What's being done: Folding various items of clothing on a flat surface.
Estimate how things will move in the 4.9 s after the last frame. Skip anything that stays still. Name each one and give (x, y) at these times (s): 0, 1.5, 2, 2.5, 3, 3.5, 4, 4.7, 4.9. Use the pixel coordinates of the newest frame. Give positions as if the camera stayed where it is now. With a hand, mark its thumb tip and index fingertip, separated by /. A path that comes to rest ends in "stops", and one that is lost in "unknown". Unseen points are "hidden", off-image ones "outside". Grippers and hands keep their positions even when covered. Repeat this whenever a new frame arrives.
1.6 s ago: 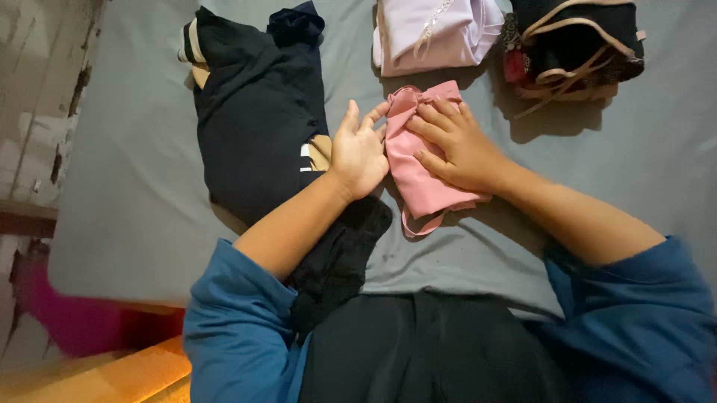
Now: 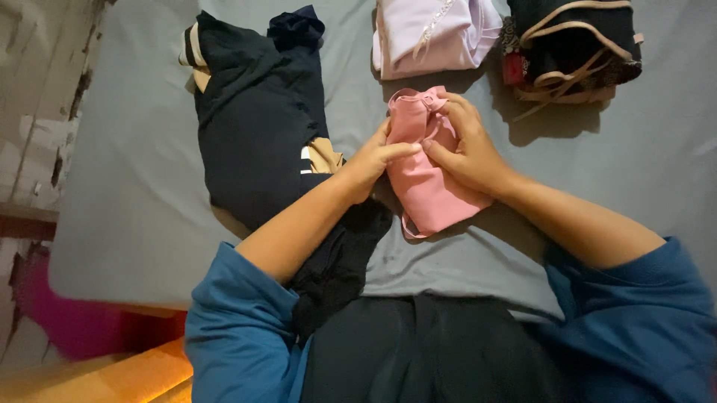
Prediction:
pink garment with ties: (435, 166) (330, 22) (335, 27) stops
black leggings: (255, 125) (255, 125) (255, 125) (268, 130) (265, 133) (276, 144) (320, 157) stops
left hand: (415, 147)/(415, 112) outside outside (248, 68)/(198, 31) (237, 72)/(207, 44) (272, 61)/(252, 47) (406, 199)/(412, 176) stops
right hand: (429, 144)/(433, 107) (460, 101)/(452, 99) (454, 110)/(452, 101) (450, 119)/(451, 101) (446, 122)/(448, 102) (448, 124)/(447, 109) (413, 184)/(401, 149) (409, 178)/(397, 147) (409, 177)/(397, 147)

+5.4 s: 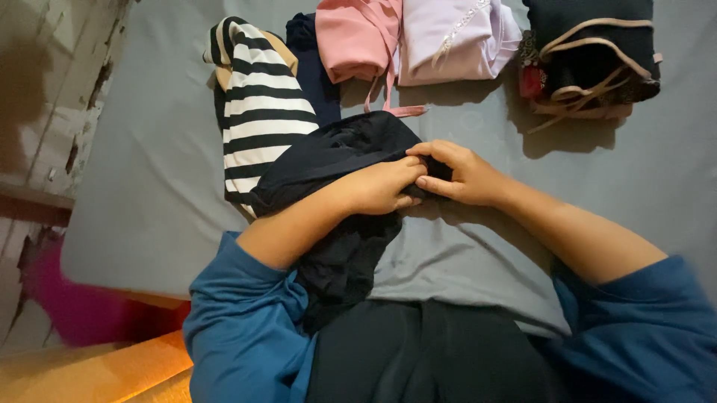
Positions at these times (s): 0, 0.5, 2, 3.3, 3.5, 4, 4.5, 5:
black leggings: (333, 156) (333, 155) (335, 155) (433, 183) (435, 180) (427, 186) (451, 120) (461, 157)
left hand: (416, 206)/(424, 184) (416, 206)/(425, 183) (416, 205)/(422, 182) (383, 193)/(380, 150) (379, 204)/(374, 170) (372, 205)/(387, 173) (311, 104)/(323, 83) (339, 109)/(330, 87)
right hand: (422, 182)/(412, 153) (423, 181)/(412, 151) (428, 203)/(414, 148) (555, 149)/(548, 110) (552, 150)/(543, 111) (524, 176)/(490, 124) (568, 148)/(558, 120) (608, 118)/(633, 111)

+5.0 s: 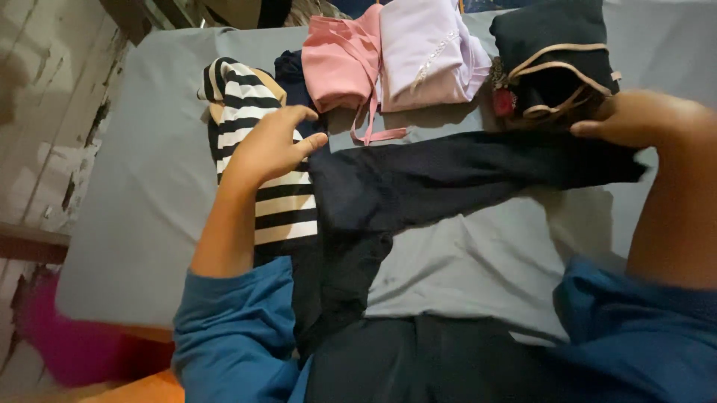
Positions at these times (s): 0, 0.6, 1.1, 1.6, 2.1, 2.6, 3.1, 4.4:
black leggings: (443, 177) (444, 178) (460, 160) (450, 129) (429, 206) (429, 206) (425, 208) (418, 208)
left hand: (324, 139)/(315, 119) (333, 182)/(326, 156) (316, 157)/(320, 139) (289, 106)/(288, 88) (258, 211)/(286, 176) (291, 185)/(306, 160) (302, 195)/(314, 180) (286, 184)/(283, 169)
right hand: (579, 133)/(601, 126) (584, 160)/(597, 134) (637, 129)/(629, 109) (630, 120)/(629, 103) (616, 146)/(615, 131) (561, 150)/(558, 122) (479, 189)/(505, 173) (486, 120)/(489, 113)

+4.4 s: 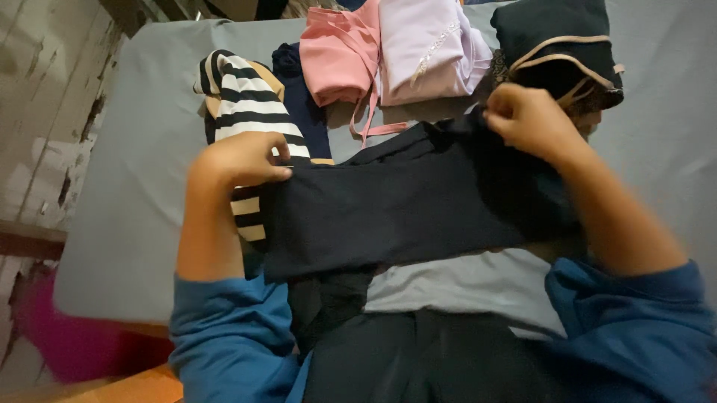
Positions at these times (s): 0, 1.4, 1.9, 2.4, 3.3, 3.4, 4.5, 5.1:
black leggings: (420, 201) (419, 198) (425, 201) (431, 209) (470, 185) (477, 182) (410, 210) (426, 199)
left hand: (286, 177)/(283, 162) (368, 162)/(373, 147) (336, 130)/(351, 115) (340, 237)/(362, 197) (385, 245)/(404, 216) (386, 244)/(406, 215) (390, 170)/(390, 147) (415, 226)/(410, 157)
right hand: (488, 112)/(491, 105) (472, 154)/(463, 128) (486, 155)/(474, 125) (538, 178)/(561, 153) (617, 131)/(605, 112) (623, 127)/(612, 107) (414, 203)/(398, 164) (435, 166)/(427, 133)

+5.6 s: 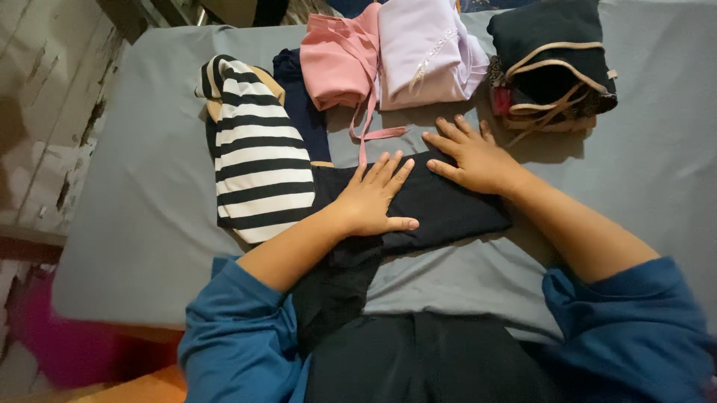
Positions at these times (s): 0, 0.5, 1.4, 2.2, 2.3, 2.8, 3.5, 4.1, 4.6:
black leggings: (426, 204) (419, 198) (437, 205) (449, 183) (461, 178) (433, 199) (416, 196) (426, 194) (417, 189)
left hand: (415, 229)/(410, 161) (417, 235)/(424, 201) (419, 236)/(434, 187) (420, 213)/(428, 188) (419, 206)/(429, 185) (392, 160)/(398, 152) (390, 169)/(387, 145) (398, 174)/(389, 138) (389, 162)/(379, 130)
right hand: (432, 169)/(428, 136) (400, 231)/(376, 187) (449, 166)/(452, 140) (497, 151)/(497, 107) (514, 143)/(516, 96) (435, 188)/(423, 158) (405, 210)/(393, 167) (428, 161)/(438, 125) (441, 181)/(421, 159)

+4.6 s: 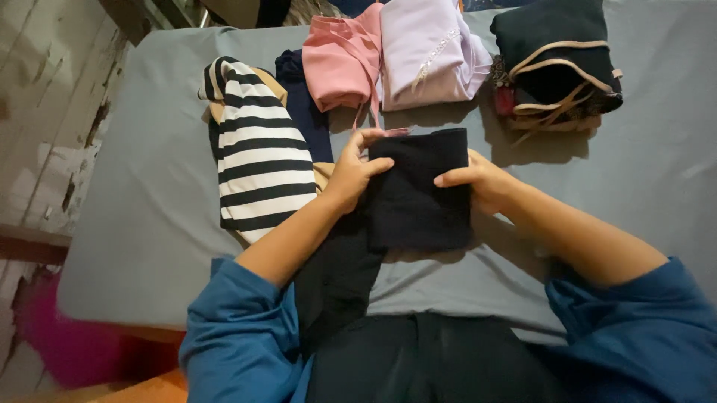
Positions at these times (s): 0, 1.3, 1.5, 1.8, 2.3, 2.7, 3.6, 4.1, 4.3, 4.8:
black leggings: (419, 190) (309, 49) (327, 33) (336, 57) (343, 54) stops
black and white striped garment: (262, 150) (262, 150) (262, 150) (262, 150) (262, 150) (262, 150) (262, 150) (262, 150) (263, 164) (253, 161)
left hand: (391, 164)/(381, 131) (285, 31)/(296, 23) (299, 13)/(309, 9) (317, 41)/(320, 37) (325, 50)/(306, 34) (362, 60)/(349, 19) (365, 75)/(352, 41) (280, 114)/(248, 95) (257, 144)/(224, 138) (245, 141)/(218, 137)
right hand: (442, 183)/(423, 160) (441, 146)/(425, 154) stops

